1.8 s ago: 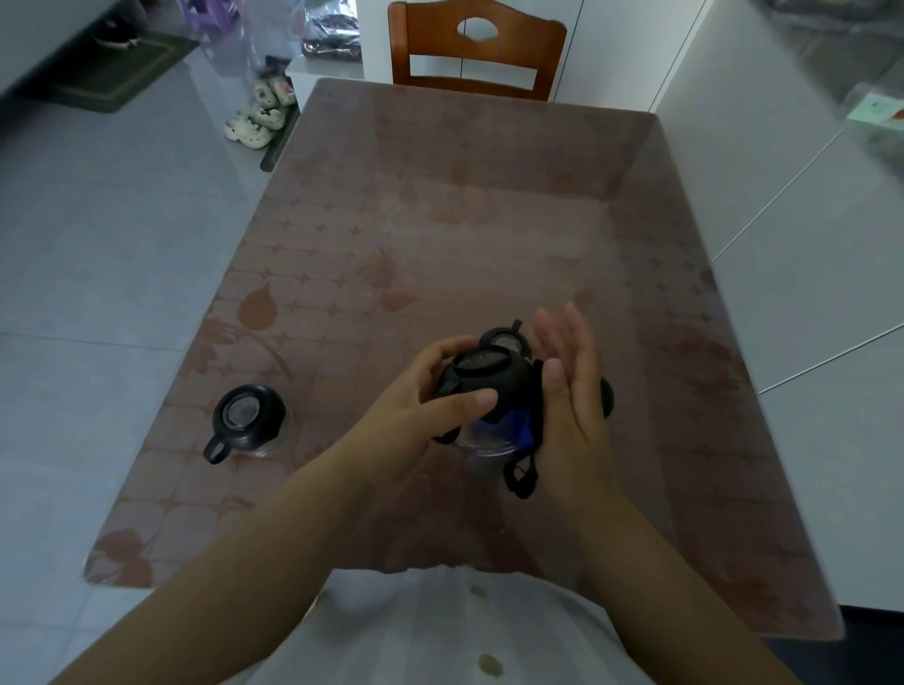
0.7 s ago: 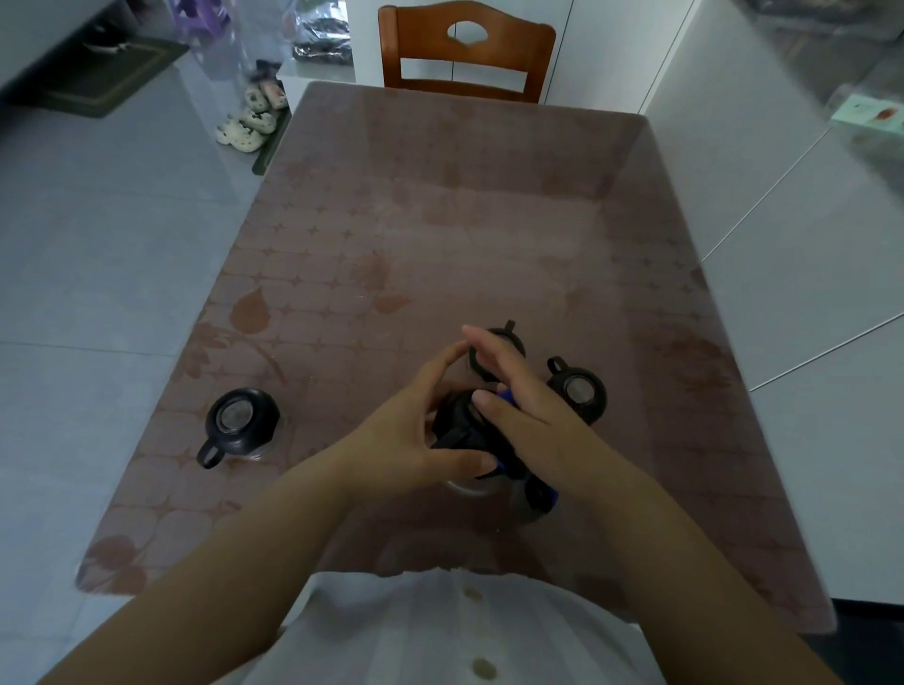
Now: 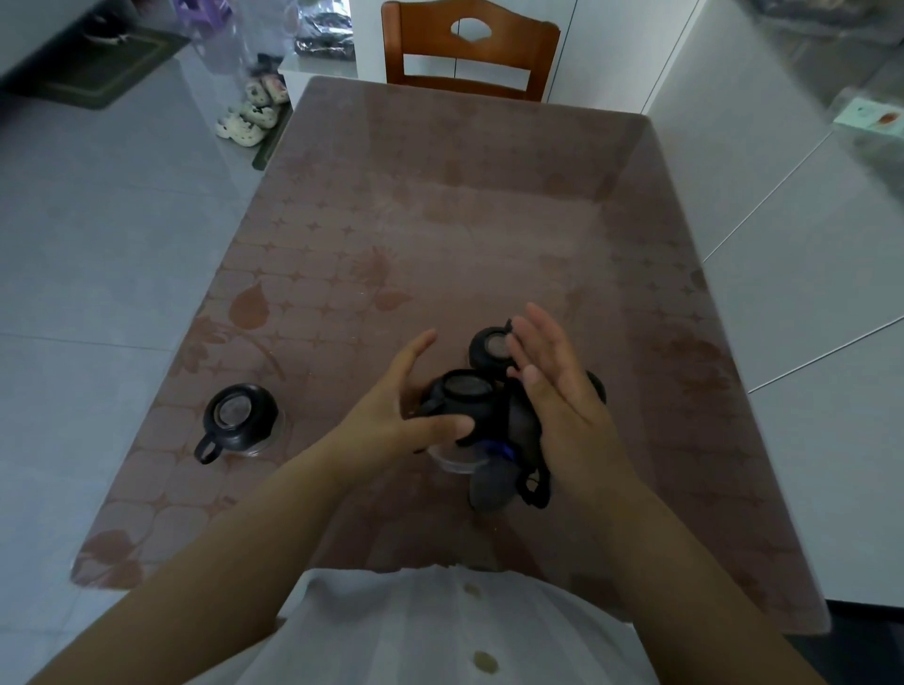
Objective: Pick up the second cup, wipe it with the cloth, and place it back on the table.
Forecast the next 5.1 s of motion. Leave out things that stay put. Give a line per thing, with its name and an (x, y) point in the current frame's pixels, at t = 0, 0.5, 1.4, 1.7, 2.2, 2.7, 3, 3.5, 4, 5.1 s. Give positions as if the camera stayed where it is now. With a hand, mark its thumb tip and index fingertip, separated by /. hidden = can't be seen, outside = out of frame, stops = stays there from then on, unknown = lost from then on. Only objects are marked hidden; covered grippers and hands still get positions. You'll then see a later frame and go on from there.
glass cup with black holder: (465, 414) (475, 388) (495, 369) (488, 376) (467, 394) (466, 409) (472, 413) (488, 382) (476, 377) (480, 388)
blue and gray cloth: (514, 455) (484, 452) (518, 437) (495, 468) (536, 412) (490, 482) (515, 474) (510, 456) (502, 456) (523, 436)
left hand: (474, 432)/(444, 329) (471, 407)/(458, 333) (488, 398)/(472, 338) (523, 425)/(495, 334) (498, 455)/(487, 352) (491, 456)/(482, 313) (503, 450)/(485, 314) (515, 384)/(462, 366) (532, 415)/(492, 351) (480, 395)/(478, 352)
right hand: (514, 365)/(517, 307) (536, 352)/(523, 314) (559, 328)/(525, 303) (543, 348)/(543, 315) (561, 316)/(557, 275) (495, 334)/(480, 290) (508, 338)/(475, 318) (543, 336)/(519, 302) (515, 345)/(512, 291) (510, 335)/(508, 286)

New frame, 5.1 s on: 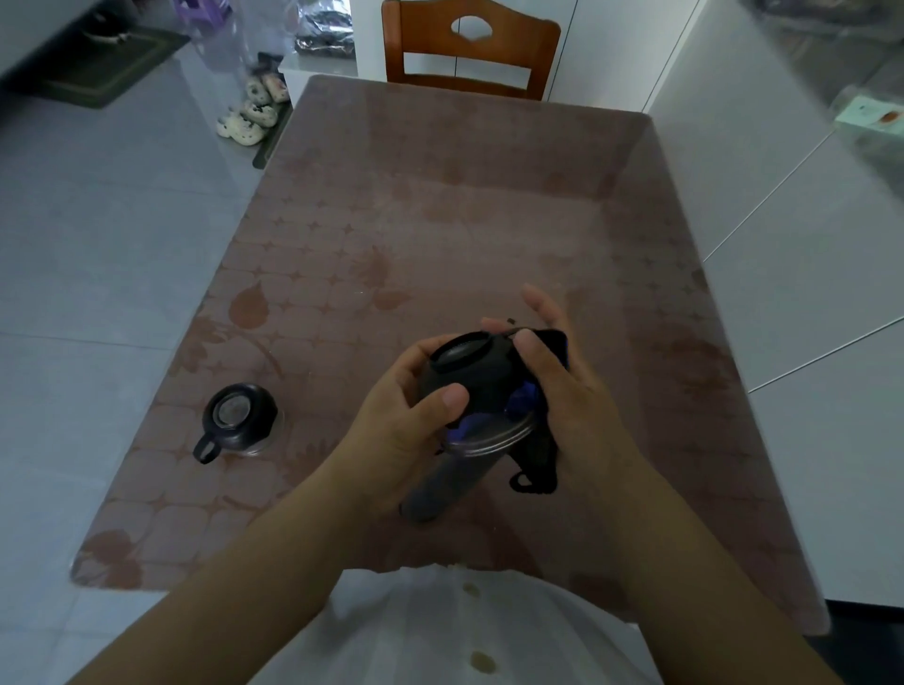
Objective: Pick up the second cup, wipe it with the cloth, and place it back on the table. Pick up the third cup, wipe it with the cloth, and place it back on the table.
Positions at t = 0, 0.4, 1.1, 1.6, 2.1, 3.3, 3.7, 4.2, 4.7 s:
glass cup with black holder: (479, 388) (497, 366) (454, 363) (480, 399) (353, 392) (345, 390) stops
blue and gray cloth: (521, 436) (519, 422) (531, 403) (467, 485) (541, 488) (517, 498) (496, 502) (518, 443) (548, 424)
left hand: (478, 396)/(477, 352) (474, 352)/(481, 333) (476, 409)/(451, 306) (493, 443)/(449, 298) (383, 411)/(333, 337) (487, 350)/(466, 285) (510, 374)/(486, 301) (512, 379)/(488, 324) (500, 364)/(475, 313)
right hand: (509, 335)/(507, 286) (543, 331)/(511, 309) (583, 287)/(532, 260) (521, 337)/(478, 307) (590, 390)/(545, 384) (523, 486)/(563, 454) (517, 477)/(539, 453) (538, 420)/(533, 409) (570, 384)/(567, 376)

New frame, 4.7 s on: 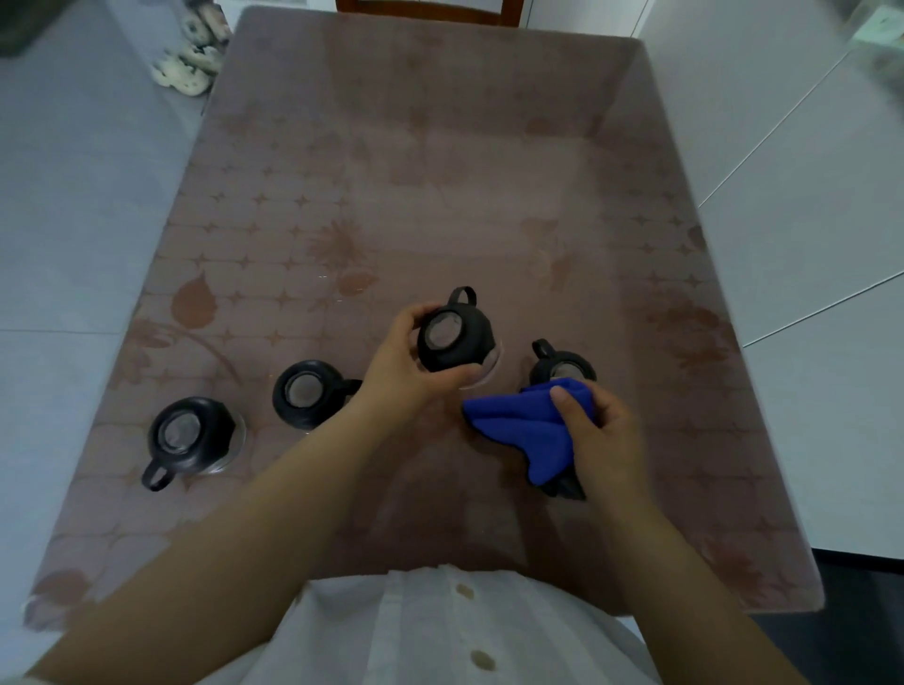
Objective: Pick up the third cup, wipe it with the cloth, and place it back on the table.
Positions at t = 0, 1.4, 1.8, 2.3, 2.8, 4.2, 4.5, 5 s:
glass cup with black holder: (458, 342) (458, 387) (480, 390) (505, 385) (492, 411) (469, 369) (469, 378) (455, 376)
blue and gray cloth: (534, 428) (492, 488) (478, 497) (549, 443) (507, 517) (518, 452) (517, 448) (497, 449)
left hand: (478, 365)/(447, 305) (484, 435)/(455, 338) (528, 444)/(465, 348) (482, 476)/(448, 321) (452, 450)/(510, 316) (507, 416)/(458, 339) (490, 428)/(457, 350) (493, 430)/(436, 339)
right hand: (557, 383)/(554, 373) (487, 434)/(507, 382) (455, 440)/(504, 354) (499, 435)/(553, 345) (488, 486)/(501, 359) (523, 414)/(512, 358) (534, 389)/(525, 343) (505, 405)/(496, 340)

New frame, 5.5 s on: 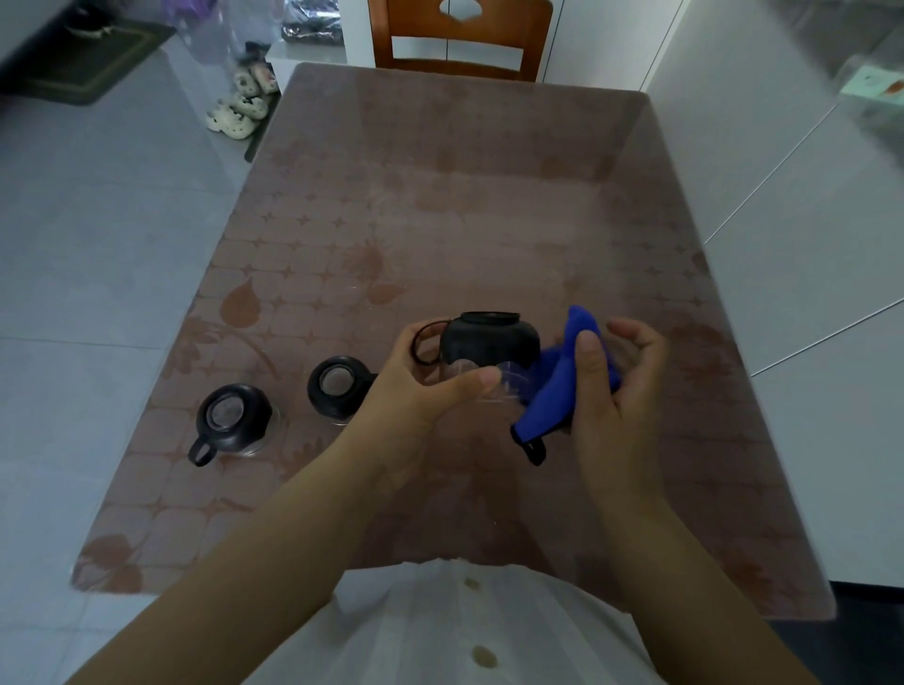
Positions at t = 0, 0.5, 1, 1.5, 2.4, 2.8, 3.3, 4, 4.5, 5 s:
glass cup with black holder: (489, 353) (510, 354) (514, 333) (491, 336) (503, 346) (517, 336) (466, 356) (484, 351) (507, 359) (485, 364)
blue and gray cloth: (559, 384) (551, 400) (551, 392) (532, 409) (530, 415) (551, 401) (521, 388) (582, 379) (552, 408) (529, 414)
left hand: (495, 382)/(471, 332) (509, 382)/(496, 327) (497, 350)/(470, 306) (519, 371)/(495, 315) (507, 369)/(484, 320) (481, 362)/(488, 315) (514, 371)/(484, 333) (497, 374)/(496, 334) (493, 360)/(501, 341) (518, 401)/(490, 327)
right hand: (581, 337)/(591, 312) (579, 366)/(533, 326) (559, 360)/(564, 303) (534, 382)/(539, 319) (560, 334)/(531, 322) (580, 348)/(570, 300) (501, 359)/(486, 307) (634, 329)/(616, 287) (572, 355)/(538, 313) (552, 343)/(529, 306)

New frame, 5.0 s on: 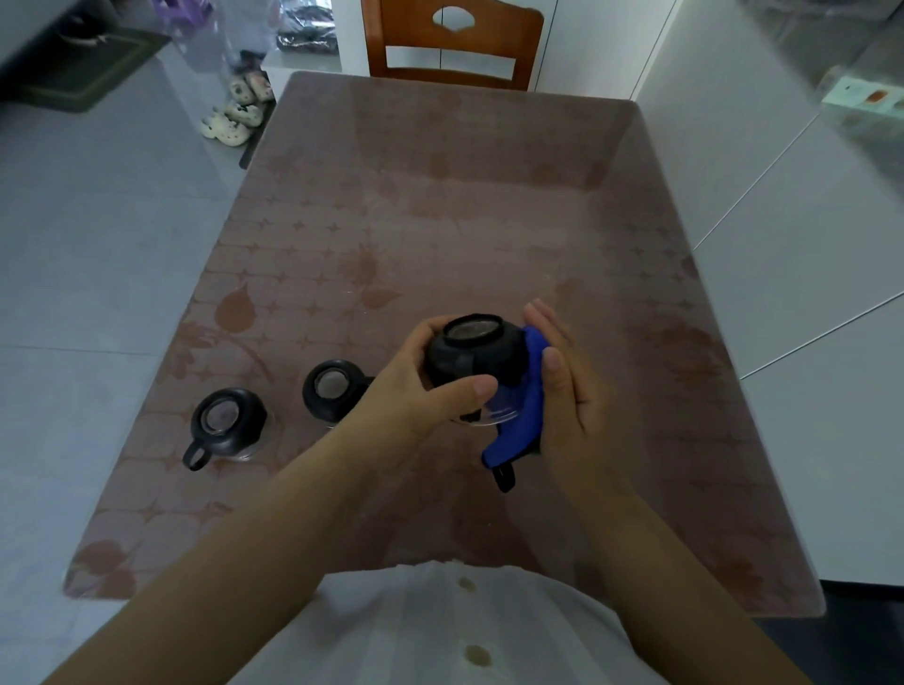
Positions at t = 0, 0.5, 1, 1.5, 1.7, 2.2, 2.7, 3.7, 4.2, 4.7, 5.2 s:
glass cup with black holder: (477, 364) (472, 371) (491, 377) (474, 372) (468, 377) (466, 384) (476, 400) (492, 356) (462, 370) (476, 380) (471, 393)
blue and gray cloth: (521, 414) (513, 417) (528, 429) (503, 429) (504, 431) (508, 432) (536, 428) (519, 406) (506, 441) (546, 414) (510, 440)
left hand: (509, 400)/(482, 330) (507, 405)/(488, 337) (513, 415)/(502, 331) (517, 412)/(486, 342) (510, 415)/(482, 345) (493, 436)/(475, 315) (484, 455)/(469, 312) (504, 378)/(492, 320) (519, 427)/(489, 329) (496, 441)/(477, 334) (495, 448)/(464, 298)
right hand: (543, 344)/(520, 308) (516, 348)/(488, 307) (552, 350)/(505, 324) (523, 359)/(510, 318) (511, 368)/(495, 328) (495, 363)/(481, 317) (526, 346)/(503, 321) (533, 354)/(558, 299) (499, 358)/(480, 314) (546, 335)/(537, 300) (503, 356)/(494, 313)

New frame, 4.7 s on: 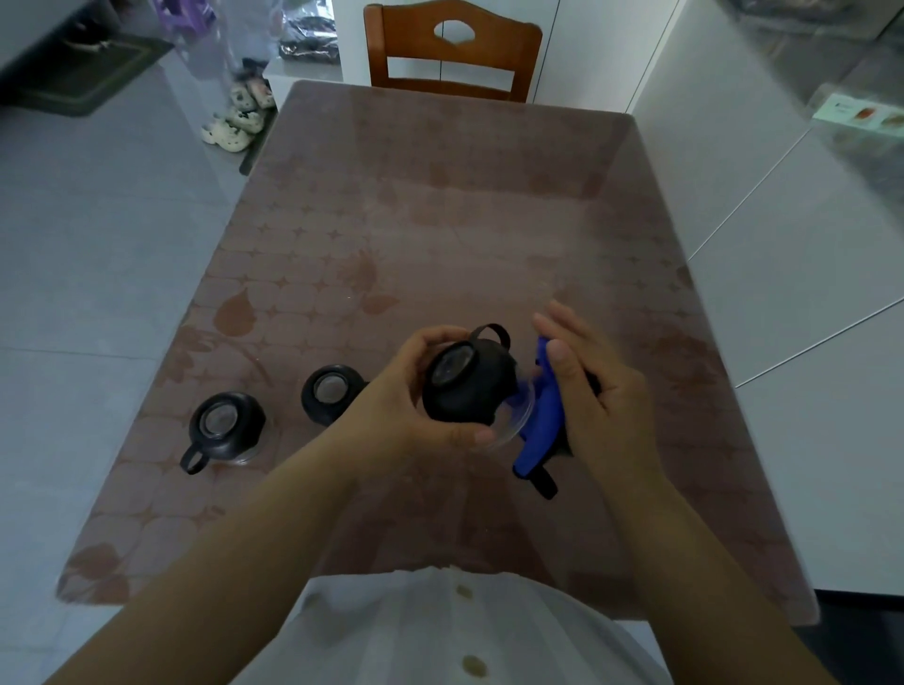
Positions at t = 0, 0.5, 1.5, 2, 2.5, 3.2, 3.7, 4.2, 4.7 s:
glass cup with black holder: (475, 384) (470, 398) (491, 426) (483, 401) (485, 393) (469, 395) (492, 400) (483, 389) (474, 393)
blue and gray cloth: (544, 418) (508, 444) (543, 456) (515, 461) (526, 439) (545, 406) (542, 442) (510, 434) (523, 446)
left hand: (495, 445)/(477, 340) (493, 452)/(464, 304) (501, 475)/(471, 328) (501, 456)/(496, 362) (514, 436)/(489, 347) (496, 452)/(490, 353) (492, 473)/(482, 311) (492, 413)/(491, 369) (488, 439)/(492, 344)
right hand: (545, 341)/(536, 307) (502, 361)/(494, 319) (540, 396)/(547, 321) (534, 371)/(563, 300) (519, 358)/(551, 301) (539, 349)/(534, 282) (525, 347)/(487, 322) (517, 362)/(504, 319) (507, 332)/(463, 305)

